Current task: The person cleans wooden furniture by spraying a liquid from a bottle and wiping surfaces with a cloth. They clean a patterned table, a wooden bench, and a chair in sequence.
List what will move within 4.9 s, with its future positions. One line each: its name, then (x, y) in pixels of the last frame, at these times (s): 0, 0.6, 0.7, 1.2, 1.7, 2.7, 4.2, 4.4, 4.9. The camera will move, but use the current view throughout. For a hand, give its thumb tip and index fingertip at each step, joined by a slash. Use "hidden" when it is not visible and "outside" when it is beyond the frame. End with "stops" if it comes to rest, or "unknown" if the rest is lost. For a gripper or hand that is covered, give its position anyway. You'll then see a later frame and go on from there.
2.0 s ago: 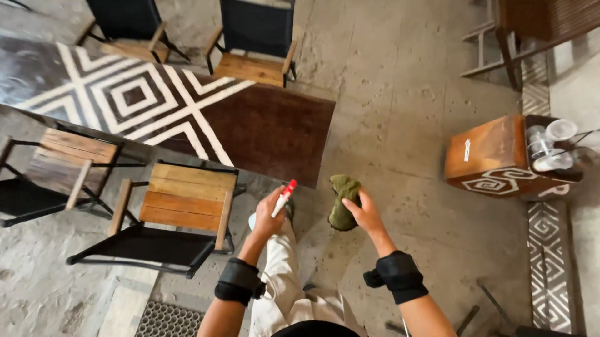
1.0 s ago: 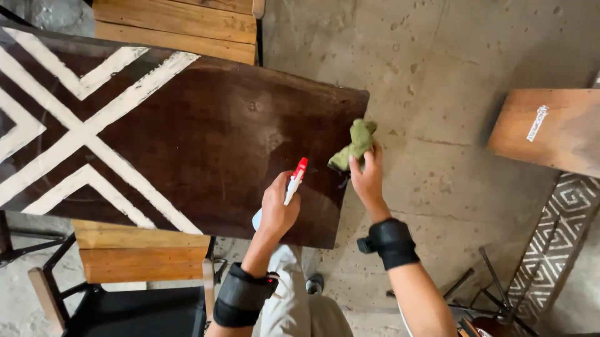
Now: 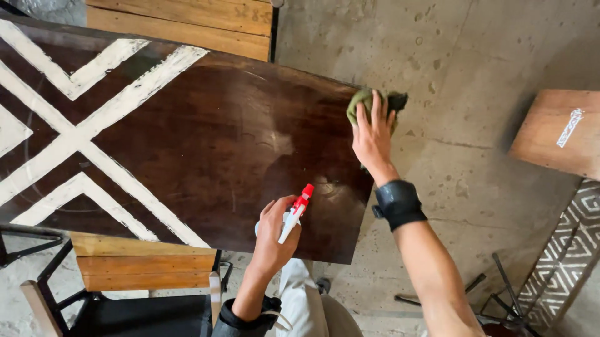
white spray bottle with red nozzle: (289, 222) (299, 248) (302, 258) (293, 295) (280, 322) (275, 306) (229, 212) (223, 205) (193, 220)
olive green cloth: (373, 108) (342, 219) (338, 219) (339, 221) (335, 215) (313, 205) (346, 164) (360, 142) (242, 156)
left hand: (295, 222)/(294, 198) (305, 251)/(304, 228) (307, 261)/(309, 239) (293, 297)/(296, 282) (282, 325)/(280, 310) (277, 308)/(275, 291) (231, 217)/(235, 198) (225, 207)/(225, 185) (194, 221)/(195, 196)
right hand: (353, 124)/(357, 103) (318, 235)/(311, 221) (318, 236)/(312, 223) (320, 234)/(318, 219) (308, 219)/(312, 204) (292, 219)/(292, 201) (328, 185)/(333, 167) (337, 151)/(348, 130) (229, 184)/(219, 165)

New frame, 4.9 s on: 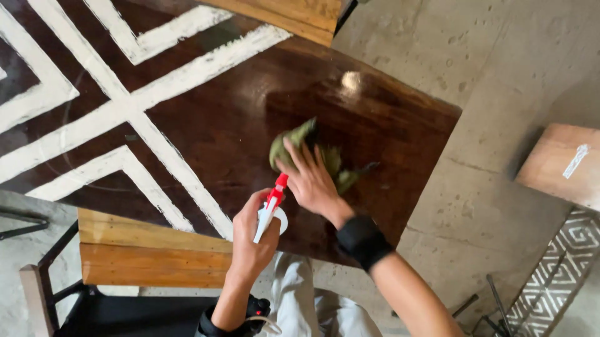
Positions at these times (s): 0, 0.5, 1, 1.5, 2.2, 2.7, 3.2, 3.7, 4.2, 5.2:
white spray bottle with red nozzle: (270, 215) (269, 202) (246, 226) (302, 239) (330, 279) (337, 336) (343, 335) (358, 293) (387, 228) outside
olive green cloth: (305, 154) (400, 105) (288, 146) (427, 131) (388, 214) (397, 260) (387, 258) (404, 193) (436, 114) (356, 261)
left hand: (270, 217)/(274, 190) (269, 203)/(269, 182) (247, 228)/(246, 202) (303, 237)/(305, 213) (336, 285)/(337, 259) outside/(344, 320) outside/(349, 319) (360, 301)/(365, 276) (390, 232)/(396, 210) outside/(348, 330)
right hand: (287, 183)/(279, 162) (373, 113)/(381, 89) (269, 171)/(257, 153) (407, 147)/(412, 128) (358, 231)/(369, 210) (387, 263)/(405, 251) (366, 280)/(383, 268) (381, 205)/(388, 187) (409, 129)/(421, 105) (338, 282)/(341, 263)

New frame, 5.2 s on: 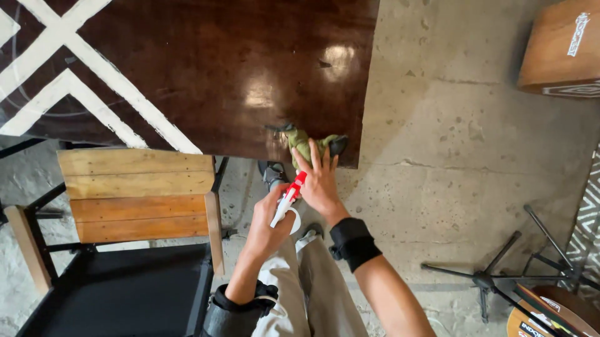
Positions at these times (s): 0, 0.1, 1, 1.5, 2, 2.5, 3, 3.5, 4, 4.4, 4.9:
white spray bottle with red nozzle: (285, 208) (285, 211) (273, 55) (297, 97) (424, 136) (299, 140) (152, 169) (135, 148) (100, 154) (85, 159) (75, 164)
olive green cloth: (311, 147) (311, 150) outside (339, 118) (433, 151) (381, 135) (202, 93) (209, 95) (140, 72) (127, 63) (136, 123)
left hand: (288, 212)/(294, 190) (288, 215)/(293, 192) (273, 61)/(279, 40) (319, 86)/(325, 56) (475, 114)/(477, 97) (334, 125)/(339, 94) (161, 153)/(156, 137) (140, 141)/(132, 127) (99, 146)/(99, 141) (87, 158)/(77, 145) (77, 164)/(66, 151)
right hand: (300, 176)/(294, 149) (297, 176)/(293, 152) outside (341, 119)/(331, 111) (443, 155)/(437, 131) (385, 138)/(377, 115) (215, 111)/(197, 91) (209, 128)/(189, 106) (148, 107)/(119, 87) (138, 97)/(106, 76) (158, 146)/(125, 150)

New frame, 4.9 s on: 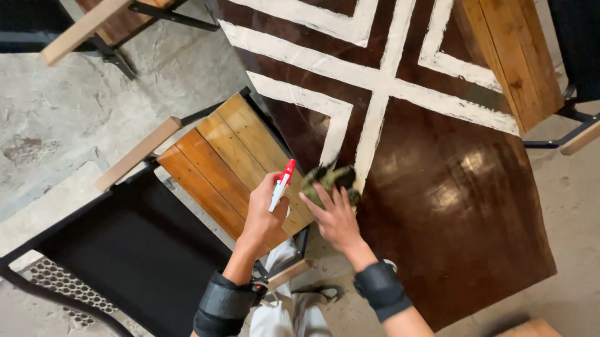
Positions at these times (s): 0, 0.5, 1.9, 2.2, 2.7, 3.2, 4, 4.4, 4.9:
white spray bottle with red nozzle: (280, 193) (314, 228) (459, 249) (442, 196) (424, 147) (392, 133) (324, 148) (284, 145) (270, 161)
olive green cloth: (330, 185) (412, 188) (503, 279) (506, 224) (408, 195) (507, 131) (442, 131) (409, 38) (320, 149)
left hand: (283, 196)/(283, 174) (319, 227)/(327, 212) (457, 251)/(471, 235) (439, 199)/(453, 179) (423, 152)/(437, 131) (392, 137)/(403, 115) (324, 154)/(330, 132) (284, 147)/(288, 126) (273, 164)/(276, 143)
right hand: (322, 215)/(302, 194) (391, 203)/(406, 184) (483, 279)/(504, 268) (486, 217)/(515, 207) (398, 212)/(402, 190) (483, 128)/(515, 106) (430, 151)/(426, 126) (391, 56)/(390, 19) (325, 171)/(306, 158)

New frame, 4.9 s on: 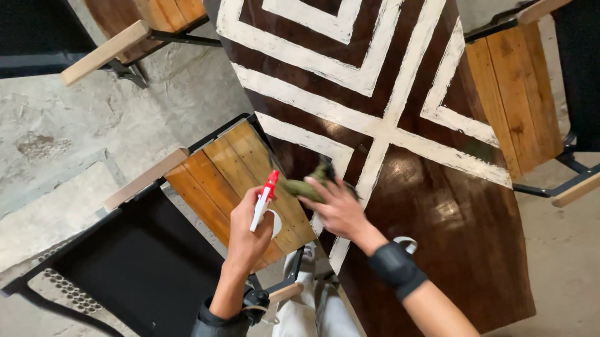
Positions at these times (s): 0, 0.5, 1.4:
white spray bottle with red nozzle: (263, 209) (280, 211) outside
olive green cloth: (314, 187) (380, 59) (420, 326)
left hand: (266, 212)/(270, 191) (282, 213)/(286, 189) outside
right hand: (316, 208)/(299, 195) (361, 86)/(363, 55) outside/(413, 323)

